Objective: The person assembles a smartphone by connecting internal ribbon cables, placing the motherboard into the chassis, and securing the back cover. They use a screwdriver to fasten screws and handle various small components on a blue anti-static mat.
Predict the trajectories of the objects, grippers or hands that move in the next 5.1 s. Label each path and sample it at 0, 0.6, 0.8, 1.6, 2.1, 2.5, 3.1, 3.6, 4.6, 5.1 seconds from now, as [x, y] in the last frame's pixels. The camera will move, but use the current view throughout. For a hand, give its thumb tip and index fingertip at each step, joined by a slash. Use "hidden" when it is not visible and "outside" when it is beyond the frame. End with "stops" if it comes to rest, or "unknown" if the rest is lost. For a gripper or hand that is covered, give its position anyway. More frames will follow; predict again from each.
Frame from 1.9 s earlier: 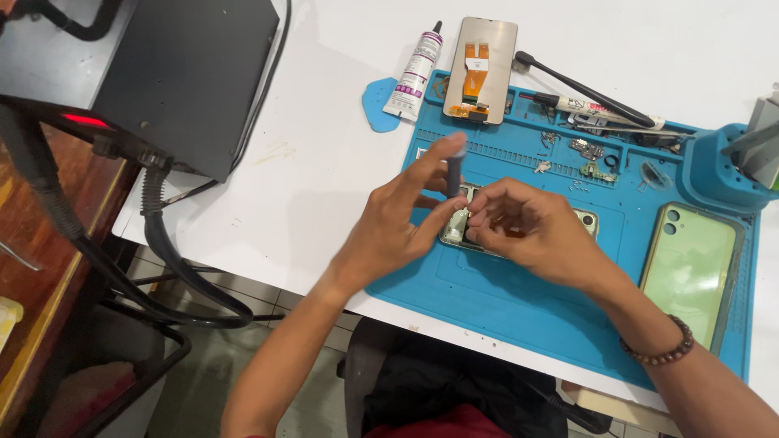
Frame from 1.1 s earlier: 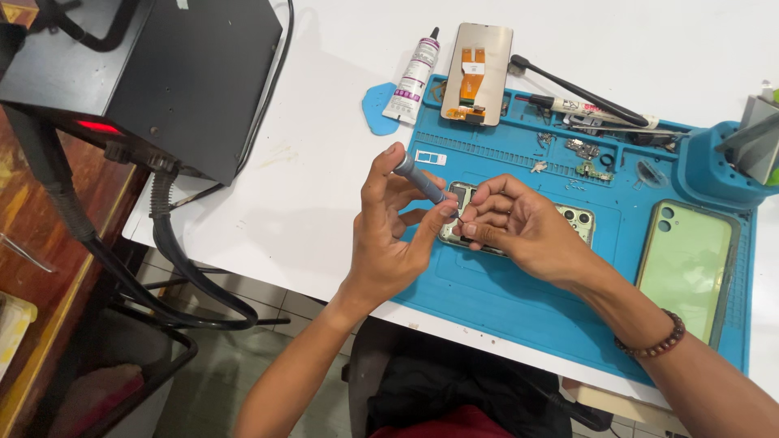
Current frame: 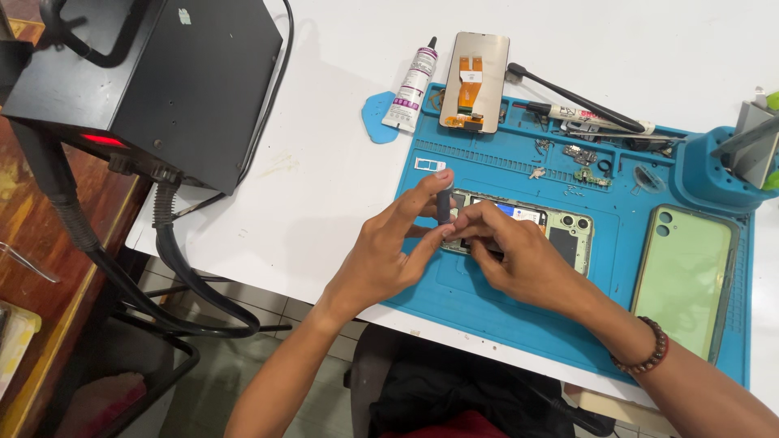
blue-grey precision screwdriver: [444, 206] [449, 211] [451, 212] [447, 216] [444, 215] [443, 206] [447, 210] [446, 211] [426, 170] [432, 167]
left hand: [446, 234]/[446, 174] [447, 237]/[460, 182] [451, 234]/[462, 184] [455, 246]/[454, 183] [445, 245]/[450, 188] [450, 241]/[450, 170] [448, 241]/[458, 175] [453, 246]/[458, 179] [451, 198]/[401, 125] [458, 199]/[407, 127]
right hand: [473, 247]/[462, 226] [470, 246]/[464, 212] [462, 244]/[454, 207] [548, 180]/[545, 164] [573, 194]/[569, 181] [571, 199]/[568, 189] [548, 194]/[562, 186] [562, 197]/[555, 185] [479, 227]/[479, 213] [479, 224]/[486, 201]

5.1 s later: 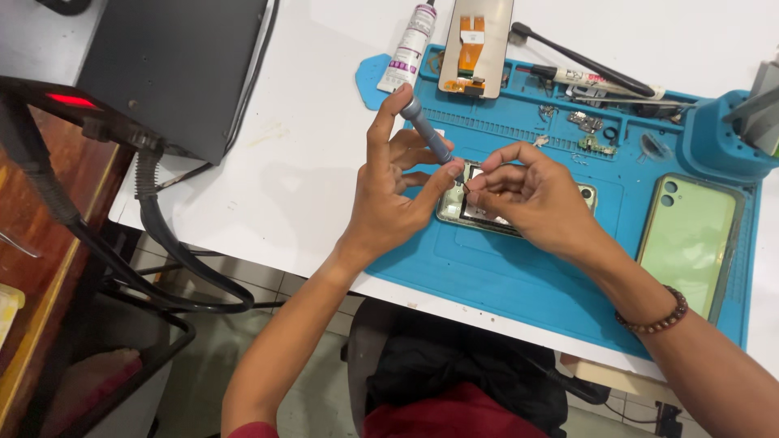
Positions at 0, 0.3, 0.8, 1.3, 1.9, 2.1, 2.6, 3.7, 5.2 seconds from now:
blue-grey precision screwdriver: [430, 135] [438, 138] [465, 141] [473, 155] [474, 153] [473, 151] [471, 150] [477, 153] [443, 101]
left hand: [458, 171]/[402, 90] [462, 172]/[412, 91] [470, 177]/[464, 102] [459, 184]/[482, 117] [477, 182]/[488, 115] [475, 178]/[484, 115] [471, 184]/[481, 113] [482, 192]/[491, 116] [462, 133]/[411, 46]
right hand: [480, 197]/[487, 173] [479, 196]/[490, 173] [484, 198]/[489, 174] [487, 198]/[493, 169] [474, 190]/[468, 161] [471, 189]/[464, 153] [472, 188]/[476, 170] [556, 163]/[556, 153] [494, 167]/[502, 147]

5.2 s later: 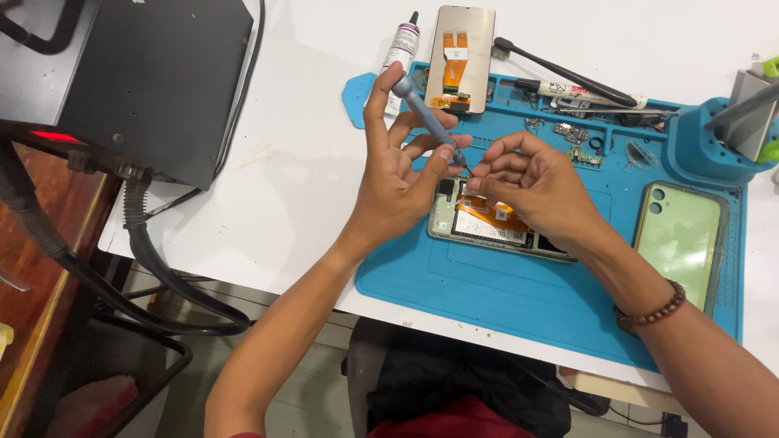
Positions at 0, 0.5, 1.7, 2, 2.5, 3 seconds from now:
blue-grey precision screwdriver: [428, 120] [449, 128] [466, 134] stops
left hand: [448, 151]/[395, 69] [458, 159]/[443, 86] [463, 164]/[473, 97] [468, 165]/[468, 93] [476, 173]/[475, 99] [475, 170]/[468, 88]
right hand: [481, 182]/[489, 163] [482, 189]/[480, 165] [478, 189]/[473, 149] [488, 179]/[477, 143] [561, 149]/[562, 141] [578, 180]/[582, 167]

